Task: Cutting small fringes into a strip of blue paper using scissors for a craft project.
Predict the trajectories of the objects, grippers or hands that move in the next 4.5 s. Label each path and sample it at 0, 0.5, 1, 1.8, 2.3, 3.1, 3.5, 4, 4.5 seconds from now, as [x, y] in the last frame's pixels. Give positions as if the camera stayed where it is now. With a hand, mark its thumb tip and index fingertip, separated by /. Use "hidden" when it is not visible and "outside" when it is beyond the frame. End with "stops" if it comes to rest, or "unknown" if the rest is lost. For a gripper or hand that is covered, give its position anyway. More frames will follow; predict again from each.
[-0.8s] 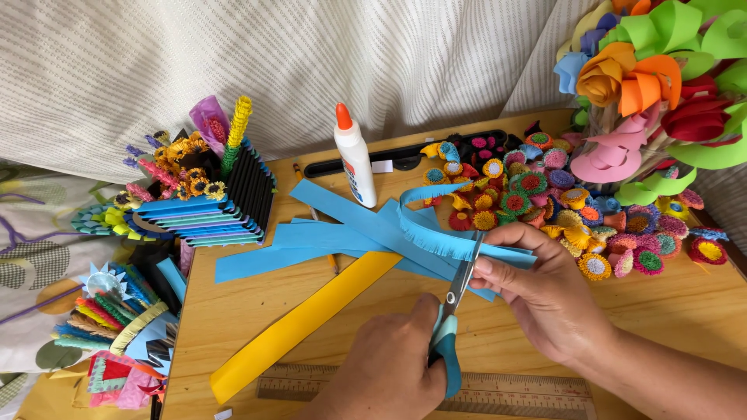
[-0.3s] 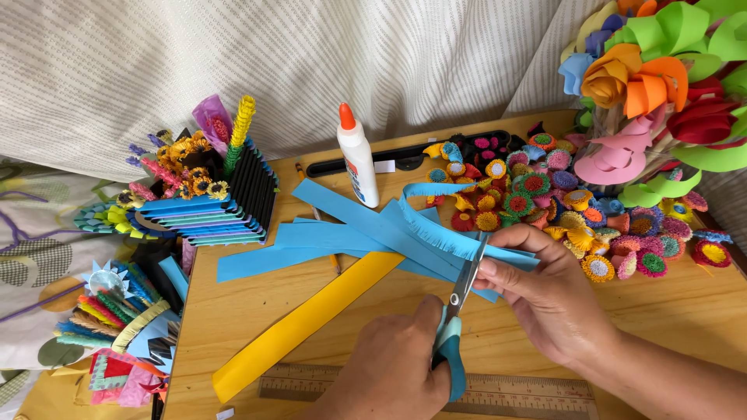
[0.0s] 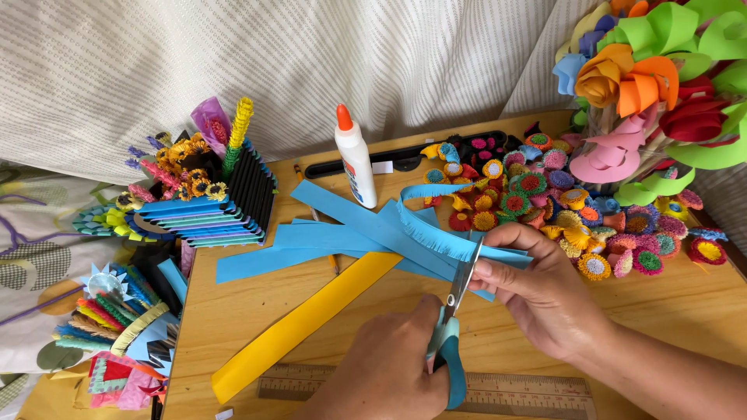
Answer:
fringed blue paper strip: [430, 236] [429, 234] [429, 235] [443, 225] [440, 231] [437, 239] [436, 242] [434, 248] [437, 238]
left hand: [436, 362]/[432, 347] [434, 359]/[433, 342] [433, 363]/[433, 341] [428, 372]/[432, 342] [422, 370]/[424, 345] [427, 367]/[423, 342] [428, 371]/[426, 344] [429, 373]/[427, 341] [424, 368]/[423, 338]
right hand: [481, 268]/[487, 250] [481, 267]/[489, 247] [481, 268]/[487, 251] [501, 260]/[504, 248] [501, 266]/[509, 256] [499, 271]/[506, 259] [498, 271]/[505, 261] [497, 275]/[501, 264] [497, 269]/[504, 261]

